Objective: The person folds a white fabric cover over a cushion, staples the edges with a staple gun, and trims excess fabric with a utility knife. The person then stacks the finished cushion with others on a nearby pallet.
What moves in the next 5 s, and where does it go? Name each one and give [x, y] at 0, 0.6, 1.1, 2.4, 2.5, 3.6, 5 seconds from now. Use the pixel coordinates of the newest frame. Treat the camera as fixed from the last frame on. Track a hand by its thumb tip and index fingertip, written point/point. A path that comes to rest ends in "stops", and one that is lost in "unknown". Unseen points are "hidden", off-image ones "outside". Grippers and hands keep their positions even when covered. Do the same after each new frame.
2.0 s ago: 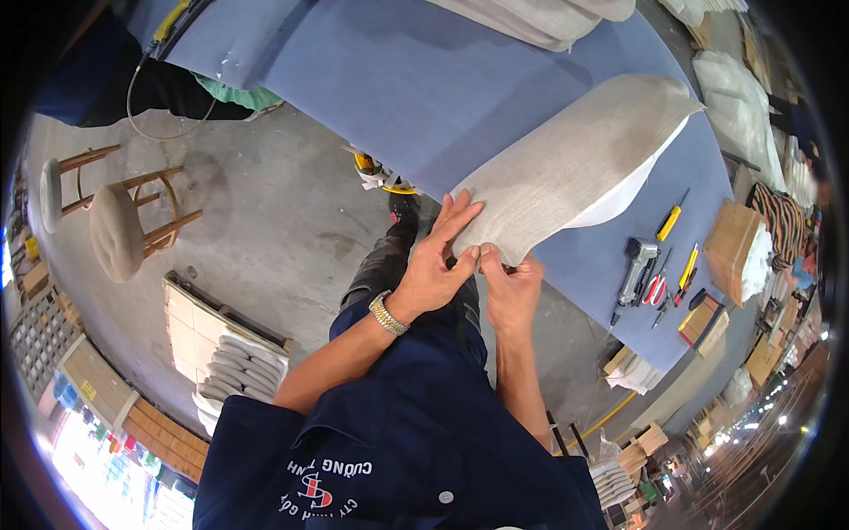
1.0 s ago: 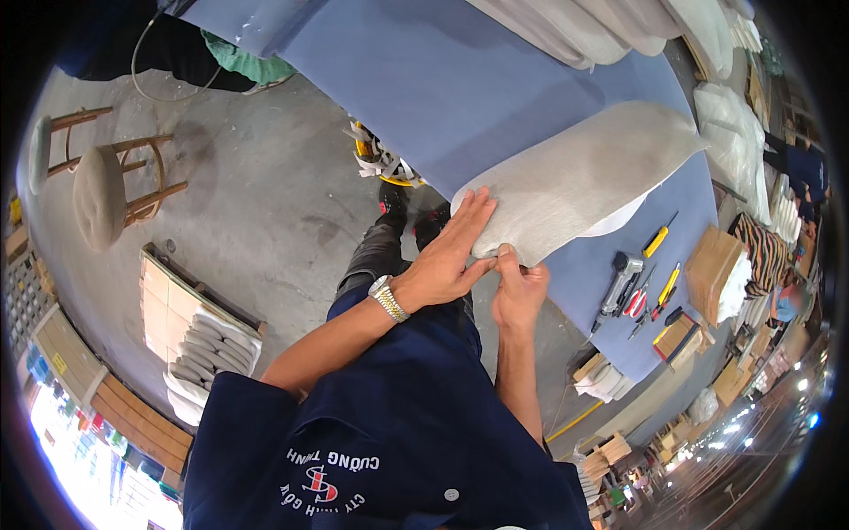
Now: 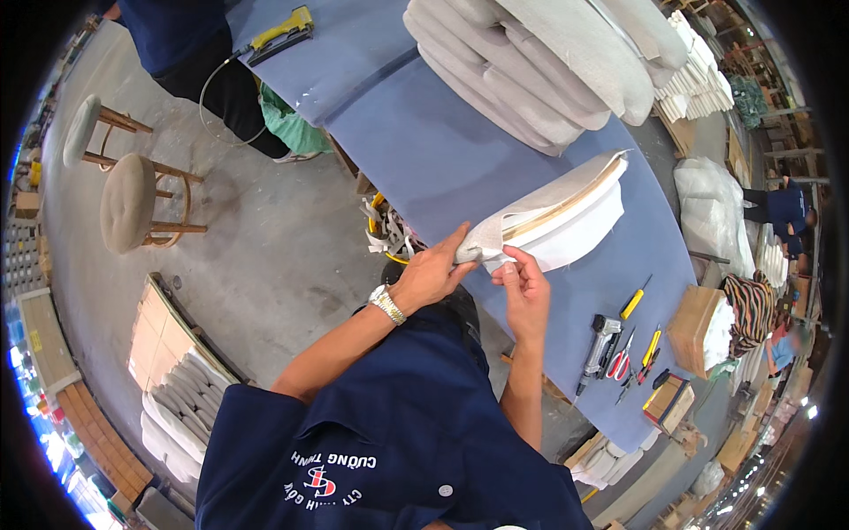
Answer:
cushion with light grey fabric cover: [550, 216] [563, 235] [567, 242] [533, 238] [532, 239] [540, 241] [580, 234]
left hand: [474, 267]/[464, 224] [508, 291]/[497, 246] [545, 329]/[532, 281] [487, 260]/[490, 259] [489, 261]/[490, 257] [503, 247]/[490, 250] [533, 271]/[522, 241]
right hand: [507, 264]/[502, 252] [563, 269]/[549, 257] [585, 257]/[573, 243] [543, 272]/[539, 264] [542, 272]/[536, 267] [544, 279]/[538, 305] [546, 219]/[547, 238]

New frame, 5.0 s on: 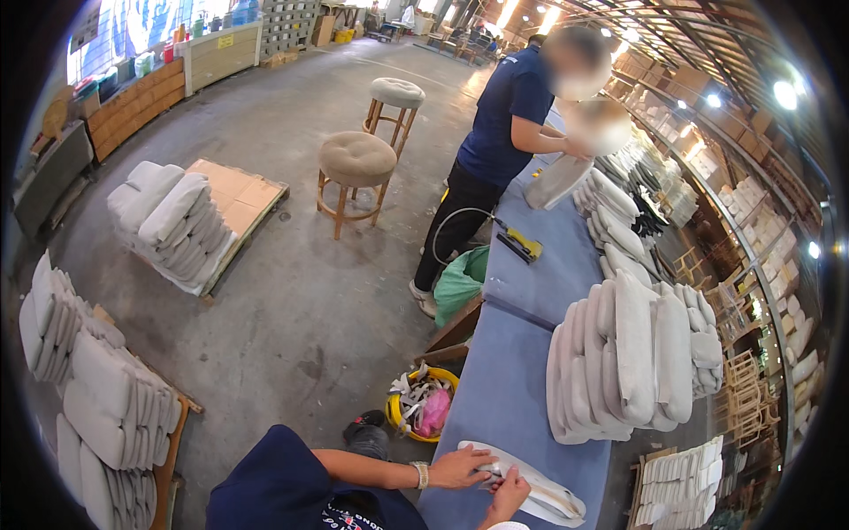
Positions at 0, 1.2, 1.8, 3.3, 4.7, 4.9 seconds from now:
cushion with light grey fabric cover: [531, 486] [515, 482] [511, 484] [482, 512] [517, 485] [508, 484]
left hand: [487, 476]/[497, 457] [455, 492]/[474, 481] [452, 497]/[472, 486] [462, 489]/[471, 462] [501, 489]/[527, 457] [548, 489]/[568, 464]
right hand: [516, 466]/[503, 479] [496, 478]/[478, 493] [486, 484]/[472, 502] outside [524, 503]/[504, 502] [519, 501]/[499, 497]

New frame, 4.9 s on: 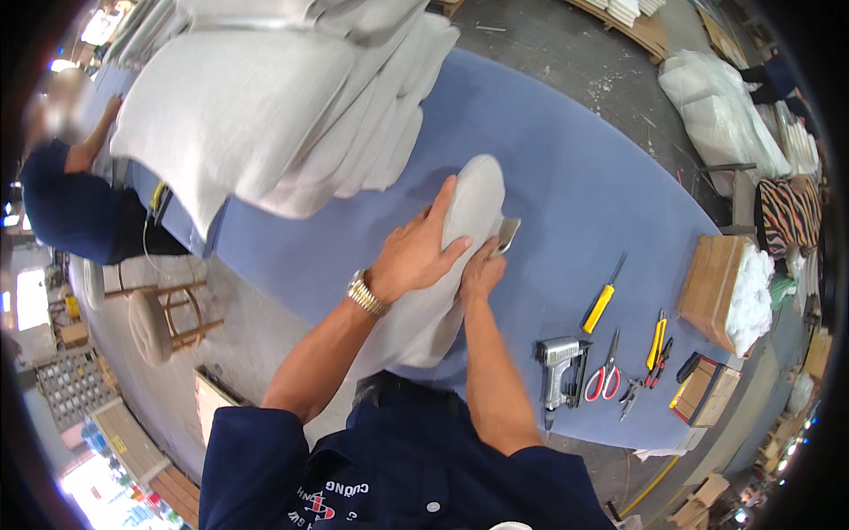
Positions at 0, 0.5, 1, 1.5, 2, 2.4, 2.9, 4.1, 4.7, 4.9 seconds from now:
cushion with light grey fabric cover: [444, 272] [452, 258] [422, 246] [445, 286] [433, 311] [406, 327] [409, 329] [405, 329] [394, 326] [391, 322]
left hand: [467, 243]/[442, 180] [448, 265]/[431, 200] [384, 338]/[365, 315] [382, 335]/[395, 323] [383, 350]/[408, 338] [408, 377]/[381, 361] [416, 382]/[407, 373] [404, 376]/[402, 365] [396, 369]/[367, 357] [386, 366]/[359, 351]
right hand: [494, 235]/[480, 250] [492, 228]/[476, 243] [491, 219]/[481, 233] [483, 300]/[482, 304] [411, 348]/[419, 359] [388, 340]/[406, 353] [394, 355]/[414, 375] [392, 364]/[415, 387] [389, 359]/[408, 379] [384, 353]/[400, 373]

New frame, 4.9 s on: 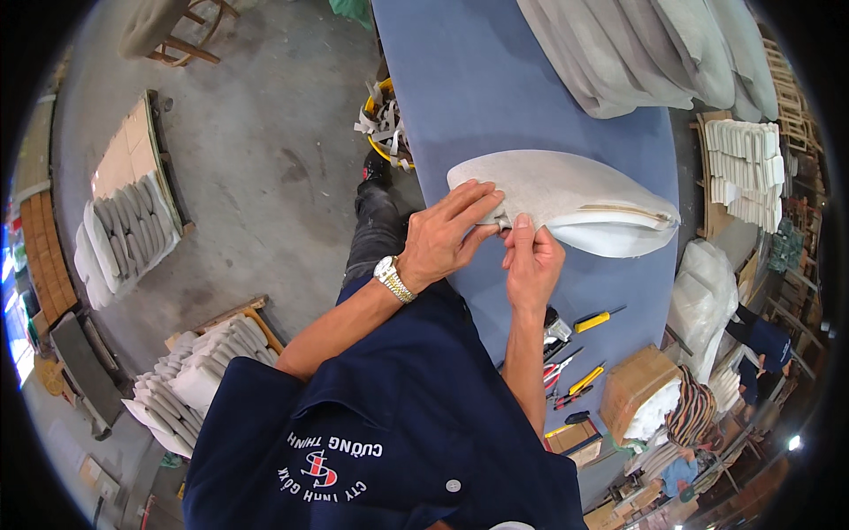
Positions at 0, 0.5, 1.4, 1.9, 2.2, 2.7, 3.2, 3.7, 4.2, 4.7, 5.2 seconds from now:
silver pneumatic staple gun: [553, 331] [553, 331] [553, 331] [545, 331] [540, 311] [506, 276] [501, 278] [497, 277] [485, 276] [503, 290] [531, 334]
left hand: [490, 226]/[497, 192] [471, 200]/[483, 168] [459, 179]/[467, 141] [474, 202]/[486, 158] [483, 220]/[492, 167] [483, 227]/[495, 169] [480, 235]/[496, 176] [460, 232]/[509, 180] [446, 228]/[506, 174] [462, 216]/[502, 163] [456, 214]/[492, 165]
right hand: [522, 215]/[506, 244] [488, 193]/[480, 210] [477, 223]/[476, 219] [534, 334]/[551, 335] [516, 312]/[526, 306] [474, 287]/[487, 280] [469, 291]/[485, 281] [467, 289]/[482, 269] [462, 279]/[477, 265] [479, 297]/[499, 281] [564, 298]/[579, 297]

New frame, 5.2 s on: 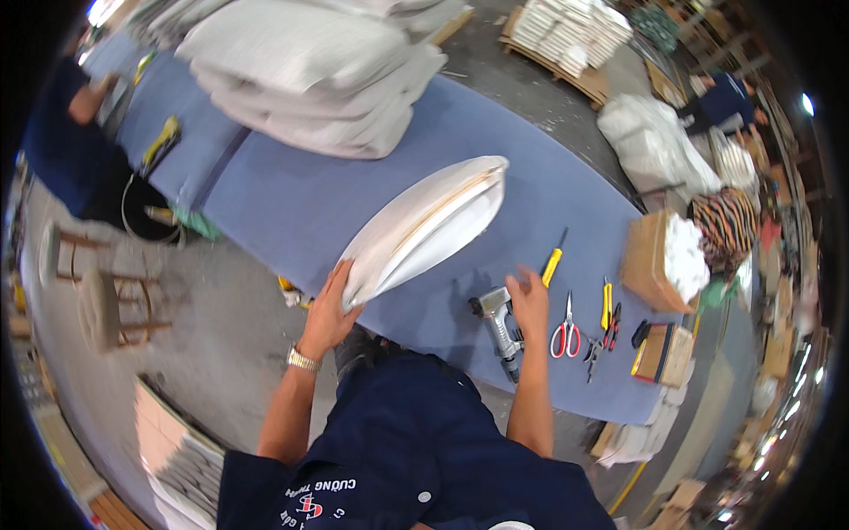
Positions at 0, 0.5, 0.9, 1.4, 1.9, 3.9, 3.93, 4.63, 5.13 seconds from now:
cushion with light grey fabric cover: [424, 228] [424, 236] [411, 313] [437, 304] [437, 292] [445, 272] [445, 272] [449, 267] [448, 303]
left hand: [362, 307]/[348, 259] [350, 322]/[343, 276] [318, 408]/[310, 359] [388, 362]/[381, 302] [463, 341]/[460, 274] [459, 311]/[487, 271] [460, 311]/[487, 271] [455, 306]/[489, 262] [444, 299]/[442, 275]
right hand: [504, 280]/[520, 266] [506, 193]/[503, 198] [491, 301]/[497, 306] [489, 304]/[500, 288] [493, 303]/[492, 301] [499, 280]/[501, 285] [499, 280]/[501, 286] [498, 281]/[496, 288] [507, 298]/[504, 307]

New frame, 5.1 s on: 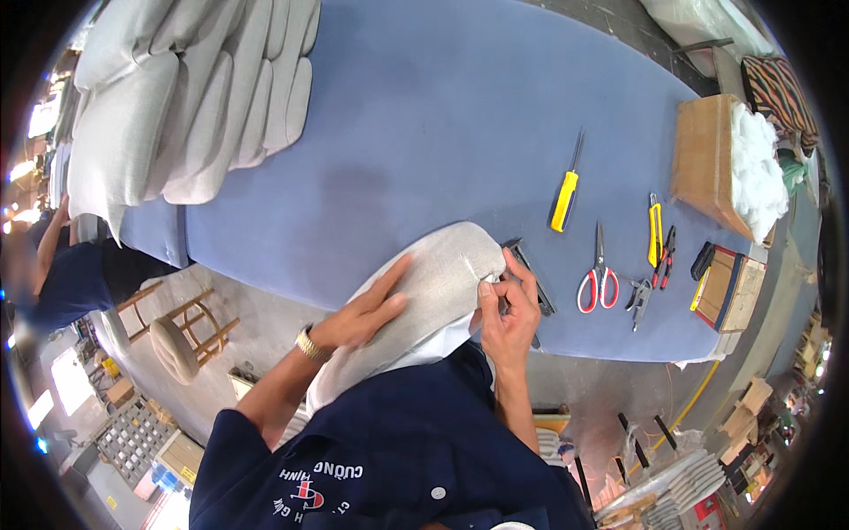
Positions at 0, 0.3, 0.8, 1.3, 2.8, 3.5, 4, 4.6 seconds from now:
cushion with light grey fabric cover: [409, 307] [414, 299] [422, 291] [417, 291] [410, 294] [408, 290] [406, 301] [406, 302]
silver pneumatic staple gun: [533, 281] [533, 281] [533, 281] [533, 281] [510, 337] [513, 338] [506, 323] [501, 341]
left hand: [402, 304]/[407, 259] [393, 306]/[406, 271] [457, 275]/[465, 236] [462, 290]/[455, 230] [461, 301]/[476, 242] [463, 305]/[477, 239] [458, 309]/[456, 246] [452, 314]/[453, 255]
right hand: [484, 284]/[486, 292] [482, 278]/[486, 286] [476, 280]/[475, 284] [468, 281]/[465, 284] [496, 344]/[507, 299] [493, 340]/[504, 293] [488, 335]/[505, 292] [485, 352]/[499, 306]

